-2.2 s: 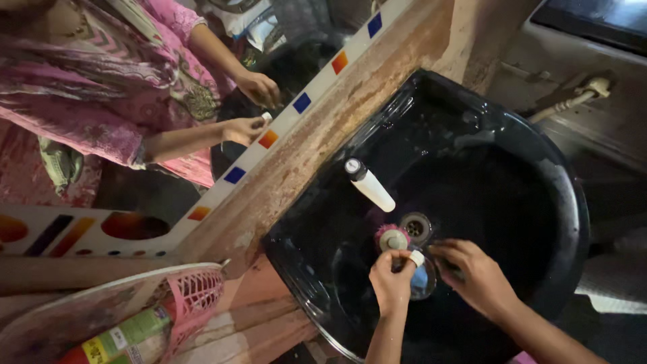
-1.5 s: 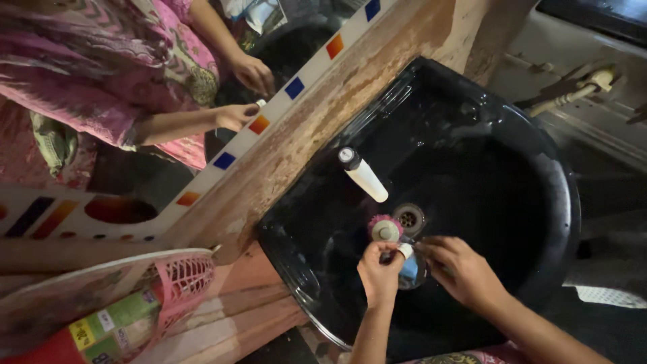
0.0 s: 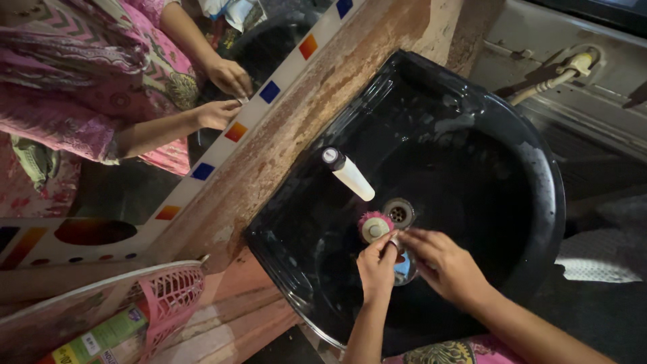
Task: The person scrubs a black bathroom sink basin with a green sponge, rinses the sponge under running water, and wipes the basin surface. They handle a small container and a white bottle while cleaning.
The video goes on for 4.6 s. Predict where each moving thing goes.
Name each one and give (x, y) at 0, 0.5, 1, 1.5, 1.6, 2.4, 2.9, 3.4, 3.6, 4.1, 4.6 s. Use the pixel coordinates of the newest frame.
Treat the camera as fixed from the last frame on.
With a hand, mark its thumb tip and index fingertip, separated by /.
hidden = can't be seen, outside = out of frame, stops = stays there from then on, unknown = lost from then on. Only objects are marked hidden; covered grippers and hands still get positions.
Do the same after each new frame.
small white plastic ring: (394, 240) (393, 243) (395, 244) (395, 242) (393, 241) (393, 242) (392, 242) (391, 238) (390, 239) (391, 236) (382, 235)
left hand: (392, 242)/(396, 229) (393, 245)/(396, 232) (388, 246)/(393, 232) (391, 243)/(396, 233) (390, 244)/(397, 237) (387, 243)/(394, 230) (390, 245)/(397, 232) (391, 244)/(399, 232) (389, 245)/(397, 233) (393, 240)/(402, 237) (380, 234)/(386, 224)

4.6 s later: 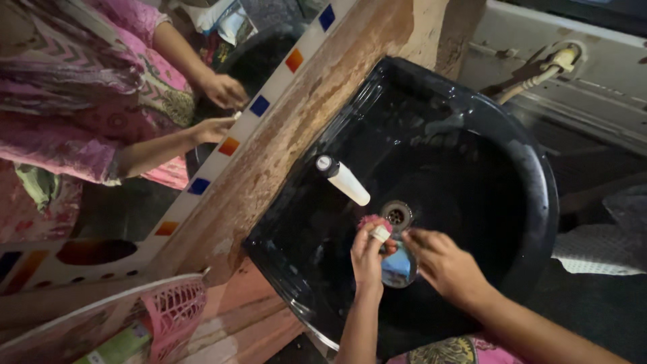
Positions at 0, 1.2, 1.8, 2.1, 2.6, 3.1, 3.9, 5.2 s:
small white plastic ring: (381, 234) (393, 233) (396, 234) (403, 240) (398, 237) (397, 238) (394, 230) (391, 233)
green scouring sponge: hidden (426, 255) (420, 256) (417, 256) (425, 262) (425, 256) (416, 271) hidden
left hand: (379, 233)/(384, 223) (393, 242)/(391, 226) (397, 245)/(402, 235) (398, 248)/(399, 238) (394, 245)/(394, 245) (394, 242)/(394, 242) (390, 237)/(389, 236) (397, 241)/(400, 239)

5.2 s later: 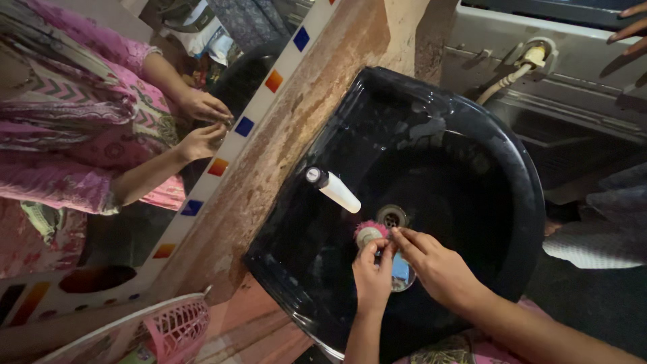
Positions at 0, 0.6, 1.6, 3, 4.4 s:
small white plastic ring: (385, 238) (374, 232) (378, 256) (364, 272) hidden
green scouring sponge: hidden (428, 251) (433, 247) (428, 231) (428, 231)
left hand: (391, 245)/(394, 242) (365, 240)/(375, 226) (366, 255)/(375, 256) (357, 263)/(361, 258) (357, 246)/(361, 240)
right hand: (414, 261)/(396, 229) (415, 246)/(416, 233) (413, 251)/(415, 241) (385, 166)/(382, 156) (357, 159)/(345, 157)

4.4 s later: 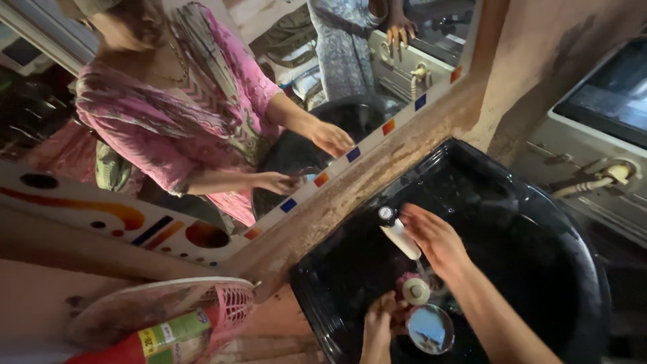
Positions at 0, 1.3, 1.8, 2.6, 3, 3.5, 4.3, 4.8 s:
small white plastic ring: hidden hidden hidden (414, 263) (408, 263) (415, 267) (391, 303) (396, 287)
left hand: (390, 299)/(393, 295) (387, 286)/(391, 283) (410, 270)/(416, 271) (392, 275)/(395, 270) (386, 233)/(372, 233) (398, 217)/(374, 217) (385, 286)/(395, 295) (405, 289)/(403, 282)
right hand: (422, 217)/(409, 212) (404, 272)/(402, 263) (437, 274)/(432, 265) (415, 266)/(408, 259) (402, 269)/(404, 269) (408, 272)/(408, 259) (424, 255)/(410, 257) (400, 216)/(387, 211)

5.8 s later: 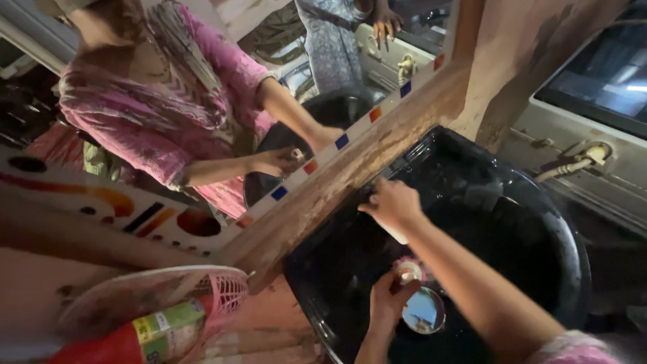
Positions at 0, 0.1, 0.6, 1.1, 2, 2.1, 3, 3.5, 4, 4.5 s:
small white plastic ring: (406, 278) (406, 293) (433, 335) (439, 329) (427, 320) (426, 319) (420, 307) (414, 314) stops
left hand: (416, 286)/(408, 278) (412, 301)/(401, 288) (434, 343)/(428, 328) (428, 339)/(422, 323) (425, 319)/(420, 311) (424, 316)/(419, 312) (416, 306)/(416, 298) (412, 311)/(415, 304) (413, 318)/(419, 304) (415, 315)/(418, 299)
right hand: (361, 209)/(382, 193) (384, 218)/(395, 201) (434, 352)/(428, 324) (442, 339)/(436, 317) (430, 330)/(423, 312) (430, 327)/(423, 311) (431, 316)/(425, 300) (429, 320)/(422, 300) (433, 323)/(426, 307) (430, 323)/(428, 312)

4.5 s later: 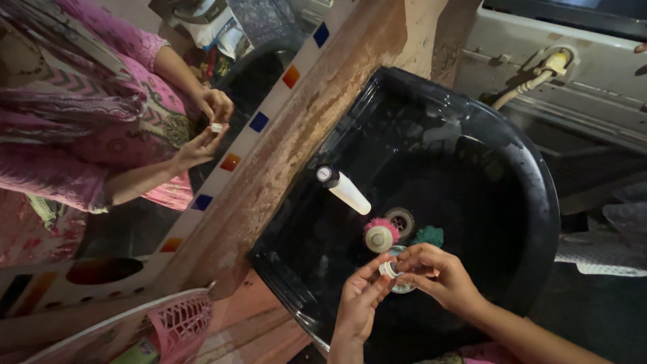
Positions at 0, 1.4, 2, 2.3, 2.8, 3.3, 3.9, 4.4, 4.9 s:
small white plastic ring: (388, 270) (378, 232) (387, 239) (386, 242) (390, 241) (393, 244) stops
left hand: (387, 274)/(389, 255) (380, 240)/(375, 225) (392, 251)/(381, 230) (394, 247)/(380, 232) (393, 253)/(380, 234) (400, 253)/(383, 233) (400, 251)/(382, 235) (393, 252)/(382, 234) (397, 258)/(387, 239)
right hand: (403, 278)/(400, 267) (390, 245)/(385, 211) (394, 241)/(384, 227) (399, 233)/(389, 223) (404, 250)/(398, 239) (408, 249)/(398, 242) (408, 251)/(397, 243) (402, 248)/(395, 235) (406, 265)/(398, 249)

